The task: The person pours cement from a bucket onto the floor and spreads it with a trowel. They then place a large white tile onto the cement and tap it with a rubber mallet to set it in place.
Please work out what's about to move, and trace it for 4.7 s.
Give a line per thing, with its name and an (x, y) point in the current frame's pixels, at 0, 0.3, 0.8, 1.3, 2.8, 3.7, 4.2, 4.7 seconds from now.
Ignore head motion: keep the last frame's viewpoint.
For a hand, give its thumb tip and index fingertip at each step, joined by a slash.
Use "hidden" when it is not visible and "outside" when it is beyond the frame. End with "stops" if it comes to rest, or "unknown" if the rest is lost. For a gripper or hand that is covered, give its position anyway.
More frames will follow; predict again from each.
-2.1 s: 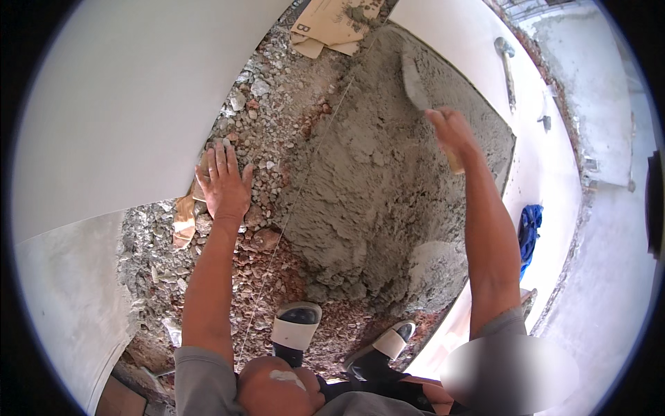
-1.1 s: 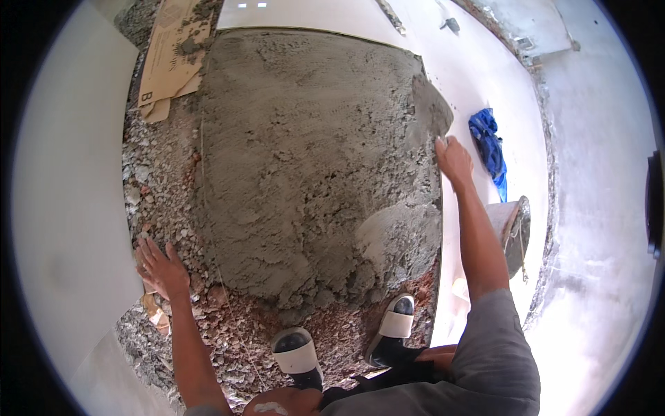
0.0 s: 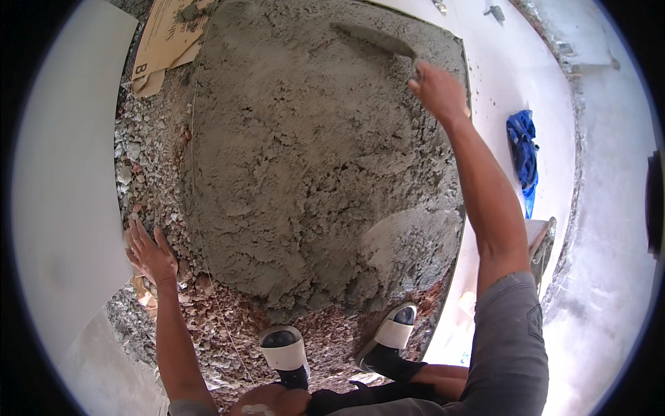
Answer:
wooden-handled trowel: (391, 45) (403, 160) (394, 158) (410, 173) (410, 190) (459, 170) (456, 208) (463, 198)
right hand: (415, 86)/(425, 83) (429, 186)/(437, 179) (427, 179)/(437, 173) (437, 208)/(446, 203) (419, 235)/(428, 231) (465, 192)/(462, 203) (452, 238)/(458, 240) (467, 220)/(460, 234)

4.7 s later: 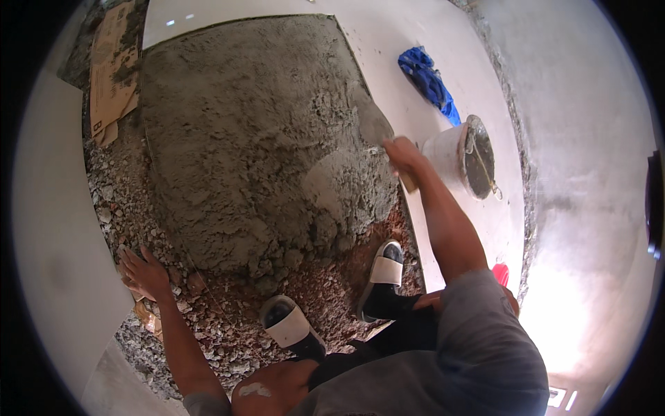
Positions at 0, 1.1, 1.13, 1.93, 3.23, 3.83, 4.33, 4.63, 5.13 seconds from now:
wooden-handled trowel: (377, 130) (378, 129) (381, 133) (368, 103) (392, 162) (381, 114) (395, 159) (407, 203) (387, 177)
right hand: (388, 145)/(391, 160) (384, 126)/(386, 140) (387, 134)/(389, 148) (373, 118)/(380, 120) (402, 174)/(408, 187) (394, 119)/(396, 133) (407, 164)/(405, 174) (419, 207)/(419, 219) (394, 194)/(397, 202)

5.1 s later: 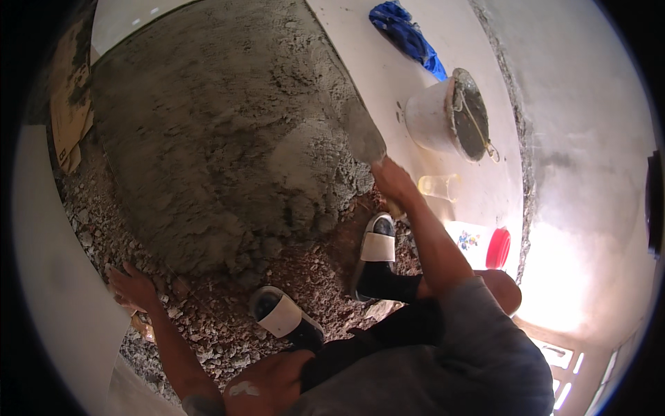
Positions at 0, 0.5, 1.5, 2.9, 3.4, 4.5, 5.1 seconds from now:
wooden-handled trowel: (367, 144) (369, 116) (282, 111) (277, 15) (284, 4) (313, 26) (307, 12)
right hand: (376, 163)/(381, 170) (386, 128)/(388, 139) (311, 129)/(321, 120) (273, 24)/(270, 34) (291, 15)/(302, 13) (320, 31)/(330, 46) (318, 16)/(322, 29)

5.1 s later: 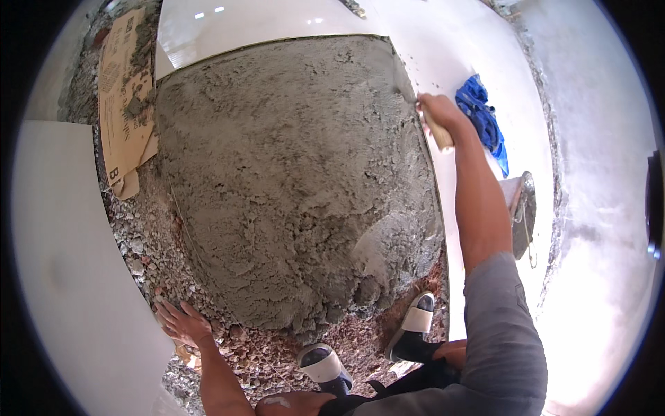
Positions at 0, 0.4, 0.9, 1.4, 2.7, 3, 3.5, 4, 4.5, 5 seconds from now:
wooden-handled trowel: (408, 92) (421, 161) (367, 168) (296, 200) (256, 198) (306, 252) (217, 80) (229, 180) (246, 128) (206, 129)
right hand: (419, 100)/(420, 115) (430, 166)/(432, 180) (391, 184)/(399, 194) (332, 232)/(341, 212) (286, 209)/(289, 196) (350, 254)/(351, 241) (254, 114)/(262, 95) (276, 170)/(273, 153) (275, 138)/(279, 125) (251, 146)/(255, 130)

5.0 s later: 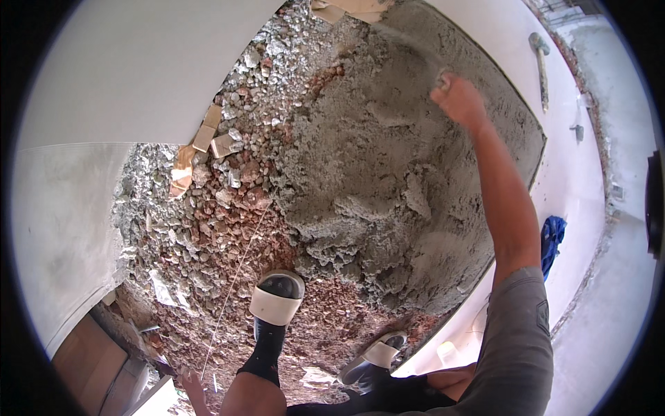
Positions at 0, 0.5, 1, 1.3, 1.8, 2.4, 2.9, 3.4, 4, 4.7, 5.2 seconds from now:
wooden-handled trowel: (422, 54) (482, 60) (467, 133) (433, 167) (391, 206) (414, 196) (448, 229) (411, 280) (444, 280) (408, 251) (458, 305)
left hand: (194, 372)/(187, 369) (197, 368)/(191, 365) (189, 357)/(184, 354) (187, 350)/(182, 347) (193, 335)/(188, 330) (189, 332)/(186, 326) (183, 299)/(182, 293) (185, 314)/(182, 307) (184, 281)/(175, 267) (179, 294)/(173, 284) (197, 227)/(196, 213)
right hand: (439, 96)/(446, 93) (477, 93)/(486, 92) (476, 165)/(481, 161) (456, 208)/(462, 202) (423, 237)/(429, 225) (443, 233)/(449, 223) (454, 268)/(460, 259) (423, 308)/(427, 300) (443, 307)/(449, 304) (417, 289)/(425, 282) (447, 331)/(457, 328)

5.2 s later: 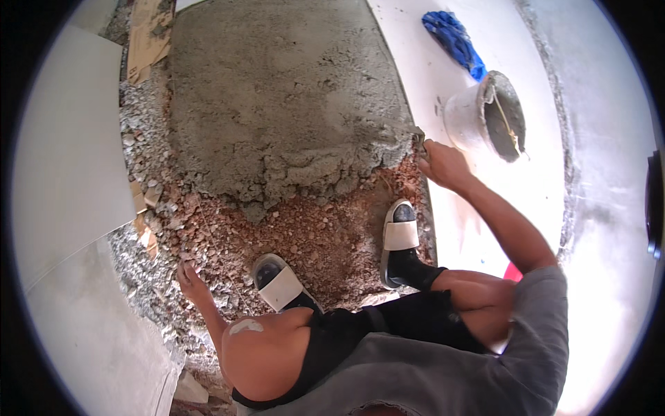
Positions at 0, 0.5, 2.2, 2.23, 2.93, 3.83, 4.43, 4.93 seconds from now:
wooden-handled trowel: (405, 135) (310, 184) (254, 194) (250, 198) (316, 239) (260, 280) (167, 343) (167, 343)
large white tile: (73, 146) (73, 146) (73, 146) (73, 146) (73, 146) (38, 138) (62, 137) (82, 44)
left hand: (185, 265)/(181, 260) (211, 256)/(206, 250) (228, 255)/(229, 247) (228, 255)/(229, 247) (138, 284)/(154, 281) unknown
right hand: (421, 163)/(429, 152) (294, 227)/(309, 218) (267, 204)/(282, 215) (262, 212)/(279, 217) (324, 248)/(335, 237) unknown

